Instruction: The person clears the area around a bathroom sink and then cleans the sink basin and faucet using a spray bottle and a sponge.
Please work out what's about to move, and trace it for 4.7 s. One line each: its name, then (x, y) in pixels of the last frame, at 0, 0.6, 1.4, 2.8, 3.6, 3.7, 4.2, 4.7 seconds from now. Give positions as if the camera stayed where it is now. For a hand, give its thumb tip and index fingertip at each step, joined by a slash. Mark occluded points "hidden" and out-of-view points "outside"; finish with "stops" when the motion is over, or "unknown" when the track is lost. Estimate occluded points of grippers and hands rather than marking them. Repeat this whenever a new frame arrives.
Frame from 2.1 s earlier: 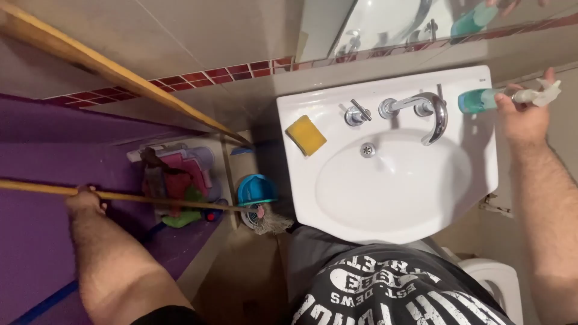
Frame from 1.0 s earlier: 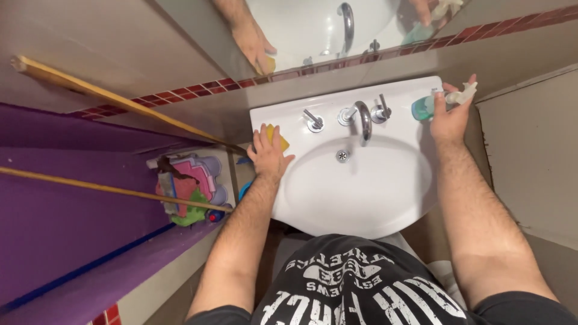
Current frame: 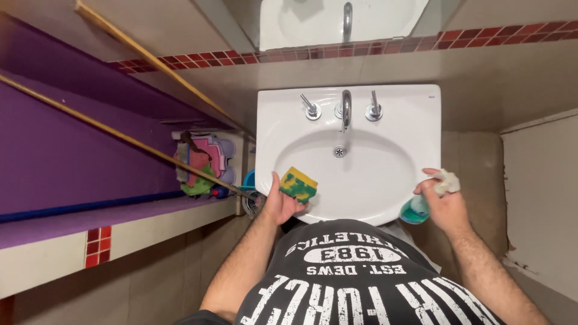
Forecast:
yellow and green sponge: (298, 184) (292, 176) (309, 223) (326, 162) stops
spray bottle with teal liquid: (424, 200) (433, 215) (399, 221) (376, 204) (377, 199) stops
left hand: (273, 170)/(301, 176) (288, 171)/(288, 172) (315, 217)/(312, 208) (318, 147)/(321, 146) (314, 148)/(315, 148) (313, 147)/(314, 147) (318, 148)/(320, 149) (317, 150)/(319, 150)
right hand: (425, 180)/(419, 176) (436, 189)/(442, 176) (381, 205)/(385, 191) (349, 194)/(357, 187) (351, 187)/(363, 182) (353, 185)/(368, 186) stops

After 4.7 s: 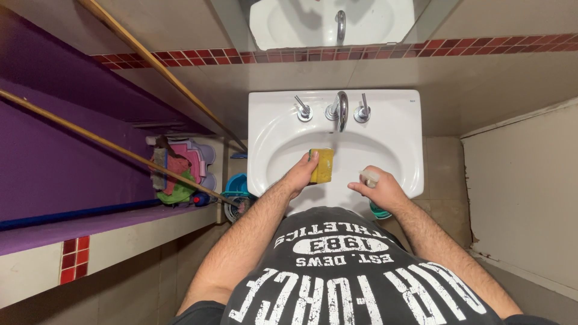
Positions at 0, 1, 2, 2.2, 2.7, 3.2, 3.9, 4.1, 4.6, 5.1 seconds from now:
yellow and green sponge: (322, 166) (322, 167) (320, 167) (314, 166) (280, 189) (242, 208) (254, 215) (254, 215) (251, 216) (247, 212)
spray bottle with teal liquid: (376, 198) (376, 199) (375, 201) (379, 201) (400, 194) (454, 192) (420, 225) (413, 216) (381, 210) (428, 248)
left hand: (320, 149)/(318, 150) (320, 149)/(318, 152) (319, 151)/(317, 153) (309, 151)/(309, 153) (268, 177)/(272, 179) (225, 198)/(234, 199) (240, 203)/(248, 207) (240, 203)/(248, 206) (236, 204)/(246, 208) (230, 202)/(242, 204)
right hand: (349, 186)/(363, 185) (350, 192)/(364, 190) (349, 185)/(360, 192) (354, 185)/(360, 177) (387, 166)/(385, 166) (435, 165)/(447, 170) (393, 205)/(407, 205) (391, 192)/(406, 194) (356, 197)/(372, 196) (397, 227)/(416, 222)

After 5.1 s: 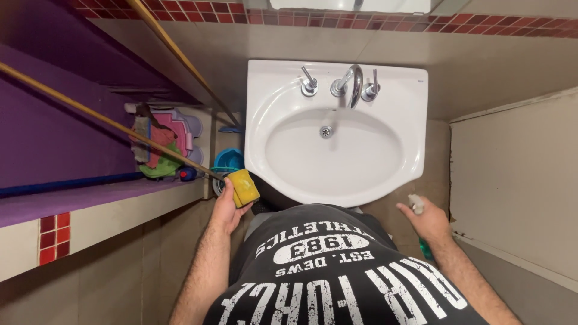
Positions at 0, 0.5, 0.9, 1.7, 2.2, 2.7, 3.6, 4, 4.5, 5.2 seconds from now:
yellow and green sponge: (243, 188) (234, 188) (224, 199) (205, 197) (206, 191) (223, 179) (262, 171) (281, 169) (286, 168) (230, 183)
spray bottle with teal liquid: (422, 227) (360, 194) (320, 174) (320, 146) (346, 173) (357, 166) (408, 156) (415, 159) (449, 209) (340, 198)
left hand: (226, 177)/(237, 179) (216, 176)/(236, 181) (204, 189)/(225, 192) (183, 189)/(205, 192) (185, 182)/(205, 185) (204, 167)/(224, 172) (246, 156)/(262, 163) (266, 153)/(278, 160) (272, 155)/(284, 162) (211, 170)/(228, 173)
right hand: (394, 207)/(411, 202) (335, 179)/(351, 176) (301, 157)/(313, 154) (302, 122)/(319, 123) (326, 145)/(342, 147) (350, 136)/(361, 145) (406, 123)/(420, 130) (398, 135)/(409, 139) (427, 193)/(440, 192) (326, 203)/(336, 197)

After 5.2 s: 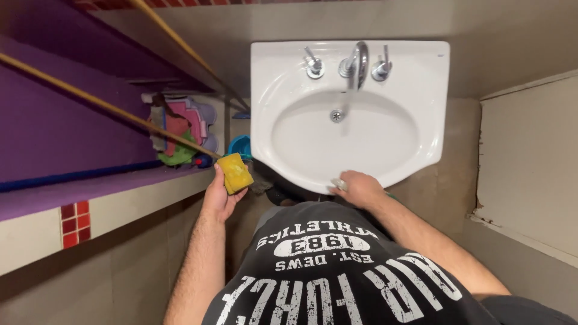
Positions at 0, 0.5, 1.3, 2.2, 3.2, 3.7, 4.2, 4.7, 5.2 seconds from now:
yellow and green sponge: (235, 173) (226, 186) (252, 168) (263, 168) (292, 178) (296, 178) (301, 176) (308, 176) (318, 167)
spray bottle with teal liquid: (348, 188) (350, 144) (387, 184) (407, 179) (473, 54) (462, 51) stops
left hand: (215, 162)/(233, 163) (205, 178)/(224, 179) (236, 155)/(250, 159) (246, 154)/(260, 159) (277, 168)/(285, 168) (279, 170)/(298, 166) (281, 166)/(305, 166) (289, 163)/(314, 161) (302, 150)/(320, 154)
right hand: (332, 192)/(343, 186) (327, 126)/(342, 126) (367, 185)/(381, 179) (388, 175)/(407, 176) (479, 45)/(496, 23) (470, 41)/(488, 17) (458, 54)/(486, 22) (466, 59)/(500, 22) (448, 100)/(454, 90)

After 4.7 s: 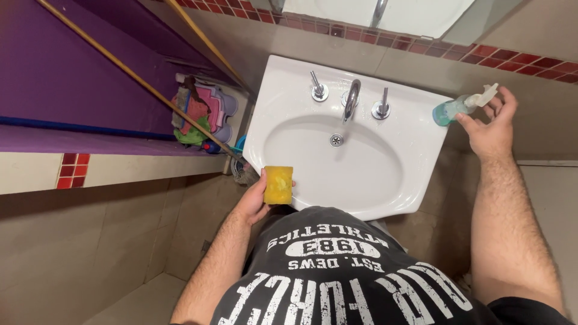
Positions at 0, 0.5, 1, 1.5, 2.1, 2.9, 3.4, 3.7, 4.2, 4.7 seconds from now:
yellow and green sponge: (278, 185) (289, 180) (320, 178) (312, 176) (295, 165) (290, 74) (295, 79) (257, 132) (275, 77) (277, 116)
left hand: (263, 168)/(289, 174) (276, 160)/(296, 168) (309, 159)/(315, 167) (300, 174)/(299, 171) (249, 188)/(252, 193) (211, 230)/(212, 238) (213, 226)/(216, 232) stops
right hand: (460, 116)/(500, 90) (436, 152)/(443, 143) (329, 175)/(323, 171) (321, 166)/(313, 167) (282, 158)/(298, 157) (291, 74)/(294, 73) (295, 82)/(298, 74) (258, 141)/(257, 129) (272, 89)/(276, 74) (276, 119)/(285, 116)

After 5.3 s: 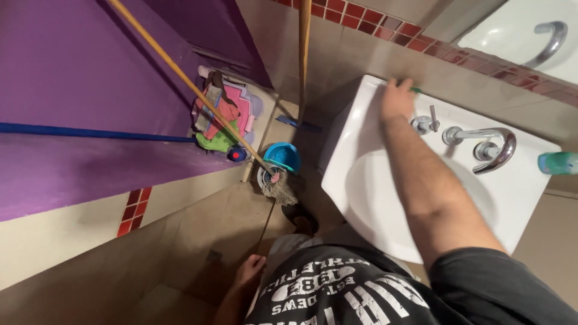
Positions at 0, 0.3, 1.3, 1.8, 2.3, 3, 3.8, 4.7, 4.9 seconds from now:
yellow and green sponge: (411, 89) (340, 120) (396, 137) (387, 90) (322, 184) (336, 186) (383, 140) (364, 136) (403, 143)
left hand: (265, 258)/(264, 262) (261, 259)/(261, 266) (263, 262)/(261, 265) (266, 252)/(266, 256) (262, 259)/(262, 267) (265, 257)/(264, 263) (261, 254)/(259, 255) (265, 238)/(263, 243) (279, 225)/(277, 229)
right hand: (395, 94)/(391, 85) (342, 121)/(347, 119) (385, 150)/(383, 139) (399, 84)/(397, 91) (319, 194)/(323, 200) (336, 192)/(338, 192) (382, 140)/(377, 144) (362, 139)/(357, 141) (404, 142)/(401, 149)

